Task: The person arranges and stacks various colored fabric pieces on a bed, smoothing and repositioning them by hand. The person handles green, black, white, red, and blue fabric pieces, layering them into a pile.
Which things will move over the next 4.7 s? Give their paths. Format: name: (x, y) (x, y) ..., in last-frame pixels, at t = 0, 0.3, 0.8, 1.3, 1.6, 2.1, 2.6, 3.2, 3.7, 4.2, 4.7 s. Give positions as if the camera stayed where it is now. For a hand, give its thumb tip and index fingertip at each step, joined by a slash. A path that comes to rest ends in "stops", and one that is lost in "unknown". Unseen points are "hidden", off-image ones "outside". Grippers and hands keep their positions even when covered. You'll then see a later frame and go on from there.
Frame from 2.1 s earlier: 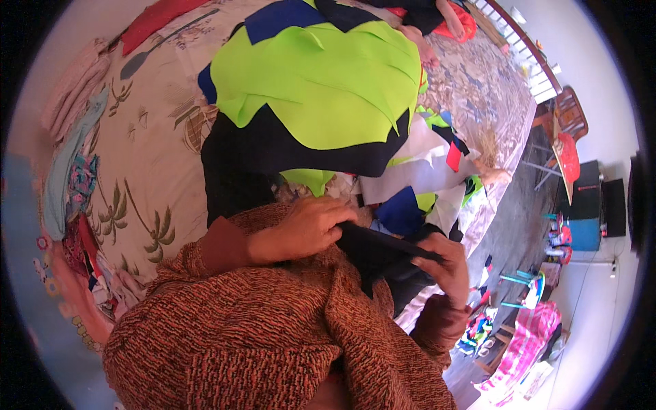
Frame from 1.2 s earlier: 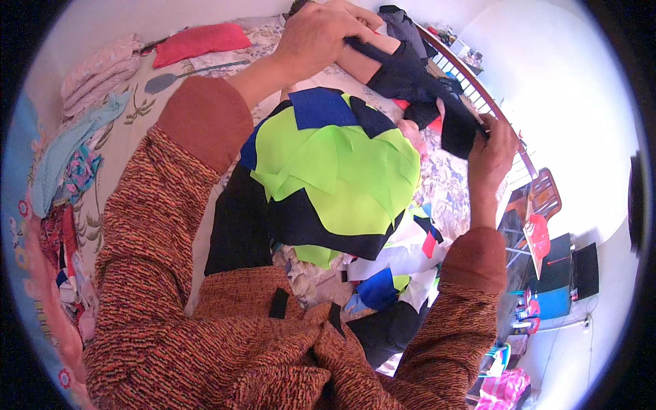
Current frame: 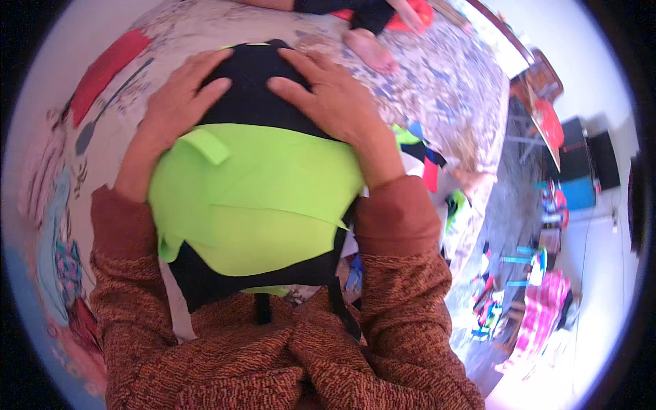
black fabric piece: (251, 92) (257, 84) (275, 73) stops
wide grey fabric strip: (340, 305) (340, 305) (340, 305) (340, 305) (340, 305) (340, 305) (417, 228) (414, 229) (493, 303) hidden outside
left hand: (221, 83)/(224, 53) (216, 78)/(223, 49) (217, 73)/(223, 47) (210, 72)/(217, 47) (211, 72)/(217, 47) (207, 72)/(214, 46) (207, 73)/(216, 46) (211, 74)/(218, 48) (190, 59)/(196, 34) (414, 305)/(439, 219) (255, 241)/(285, 230)
right hand: (276, 85)/(293, 51) (294, 93)/(310, 57) (418, 209)/(423, 196) (407, 222)/(411, 205) (409, 221)/(412, 204) (412, 220)/(415, 203) (410, 219)/(412, 204) (423, 214)/(423, 199) (477, 218)/(481, 209) (461, 253)/(477, 245) (494, 254)/(491, 245)

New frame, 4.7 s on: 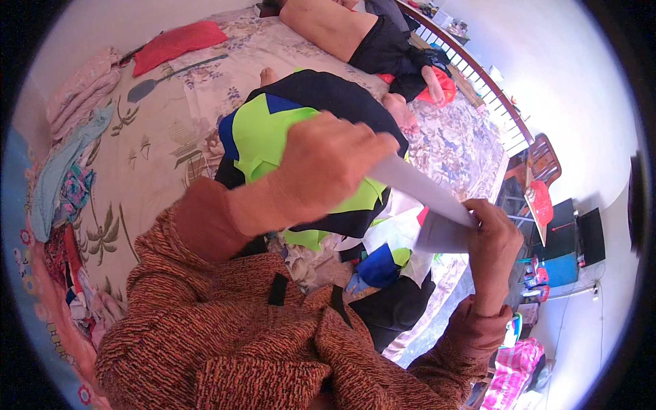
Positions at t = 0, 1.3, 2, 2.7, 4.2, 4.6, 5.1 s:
wide grey fabric strip: (420, 190) (377, 156) stops
bunch of white and lime fabric pieces: (398, 228) (398, 228) (398, 228) (413, 225) (405, 229) (415, 238) (496, 175)
left hand: (364, 157)/(389, 147) (201, 85)/(218, 76) (366, 141)/(375, 118) (369, 141)/(375, 120) (366, 139)/(375, 119) (364, 138)/(372, 119) (330, 46)/(352, 39)
right hand: (475, 222)/(471, 210) (364, 234)/(369, 217) (380, 236)/(382, 228) (377, 228)/(385, 228) (386, 234)/(385, 233) (437, 248)/(432, 236) (507, 172)/(515, 153)

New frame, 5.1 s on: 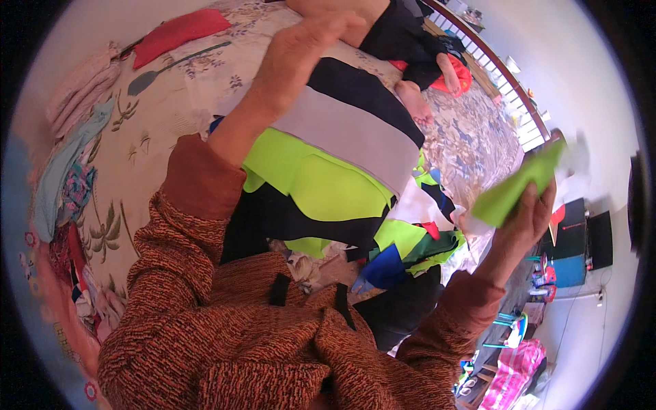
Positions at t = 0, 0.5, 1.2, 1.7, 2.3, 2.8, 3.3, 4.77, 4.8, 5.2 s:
bunch of white and lime fabric pieces: (518, 187) (294, 140) (301, 168) (323, 183) stops
large white fabric piece with lime piece: (410, 210) (410, 210) (410, 210) (410, 210) (410, 210) (424, 204) (411, 204) (442, 223) (450, 225) (508, 199)
left hand: (330, 30)/(358, 22) (239, 50)/(250, 32) (338, 94)/(341, 65) (358, 111)/(368, 88) (356, 109)/(366, 88) (359, 110)/(367, 89) (357, 108)/(365, 87) (363, 117)/(370, 92) (364, 117)/(370, 92) (379, 70)/(378, 58)
right hand: (530, 183)/(539, 162) (334, 209)/(321, 196) (375, 251)/(376, 246) (401, 273)/(401, 269) (399, 232)/(407, 220) (404, 232)/(410, 230) (401, 224)/(401, 224) (450, 239)/(444, 221) (457, 241)/(451, 222) (544, 205)/(530, 169)

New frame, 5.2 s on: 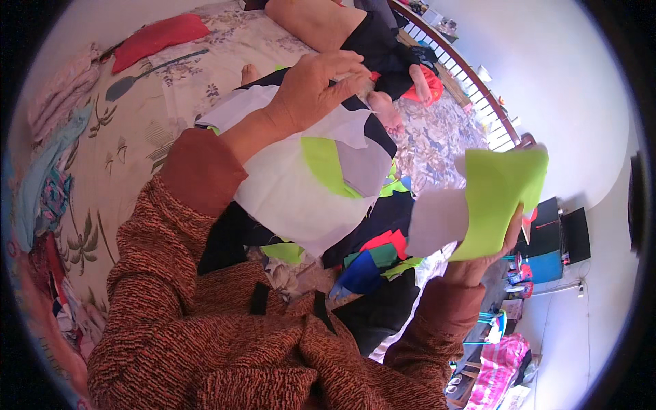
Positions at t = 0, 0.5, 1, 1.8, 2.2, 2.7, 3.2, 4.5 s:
large white fabric piece with lime piece: (482, 205) (393, 111) (347, 98) (277, 102) (381, 127) (369, 122) (370, 127) (362, 119)
left hand: (362, 86)/(361, 73) (328, 115)/(387, 132) (303, 71)/(319, 50) (358, 127)/(365, 105) (339, 143)/(348, 107) (336, 151)/(333, 102) (360, 128)/(350, 106) (355, 126)/(354, 110)
right hand: (517, 209)/(503, 176) (429, 96)/(470, 68) (384, 161)/(377, 159) (312, 143)/(315, 110) (315, 147)/(312, 117) (313, 135)/(310, 121) (307, 143)/(314, 126) (305, 144)/(310, 121)

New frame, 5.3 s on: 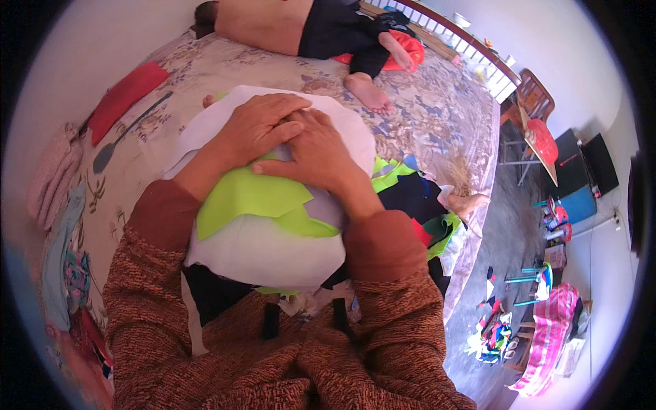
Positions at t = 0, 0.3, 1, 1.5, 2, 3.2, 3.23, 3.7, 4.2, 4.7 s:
large white fabric piece with lime piece: (328, 118) (323, 132) stops
red rectangular fabric piece: (420, 232) (420, 232) (420, 232) (411, 228) (424, 223) (304, 207) stops
red curved fabric piece: hidden (390, 238) (390, 238) (390, 238) (390, 238) (390, 238) (390, 238) (390, 236) (393, 240) (413, 232)
left hand: (297, 126)/(302, 105) (300, 134)/(307, 109) (285, 125)/(296, 104) (282, 122)/(293, 102) (280, 121)/(293, 102) (294, 124)/(301, 106) (295, 125)/(301, 106) (281, 120)/(292, 101) stops
right hand: (261, 171)/(273, 118) (356, 178)/(360, 146) (421, 257)/(423, 251) (406, 236)/(414, 226) (426, 225)/(424, 224) (374, 230)/(375, 167) (400, 217)/(396, 172) (384, 234)/(395, 238) (397, 235)/(397, 237) (440, 242)/(434, 230)

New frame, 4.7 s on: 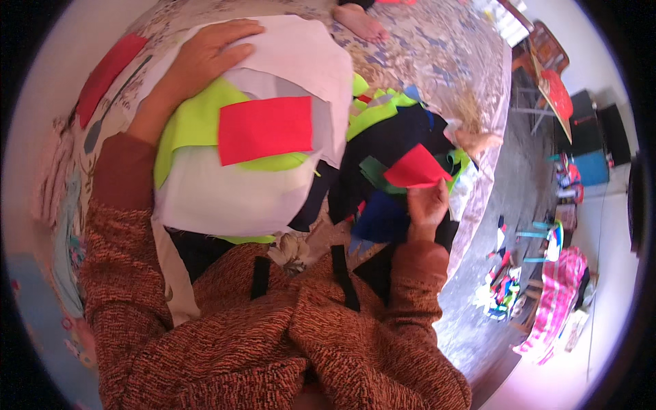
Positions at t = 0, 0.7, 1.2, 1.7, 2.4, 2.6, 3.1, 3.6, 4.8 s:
red curved fabric piece: (415, 169) (221, 85) (230, 88) (270, 96) stops
dark green fabric strip: (377, 174) (377, 174) (377, 174) (377, 174) (377, 174) (400, 182) (437, 167) (432, 167) (430, 165)
left hand: (246, 49)/(256, 29) (263, 45)/(277, 29) (258, 52)/(263, 28) (246, 48)/(260, 26) (247, 49)/(262, 26) (250, 52)/(259, 29) (245, 54)/(256, 29) (235, 55)/(250, 31) (241, 56)/(251, 33)
right hand: (446, 182)/(439, 167) (236, 154)/(245, 89) (230, 148)/(236, 86) (307, 196)/(310, 160) (404, 188)/(399, 186) (402, 177)/(396, 179) (402, 170)/(399, 177) (374, 173)/(371, 169) (366, 172)/(366, 166)

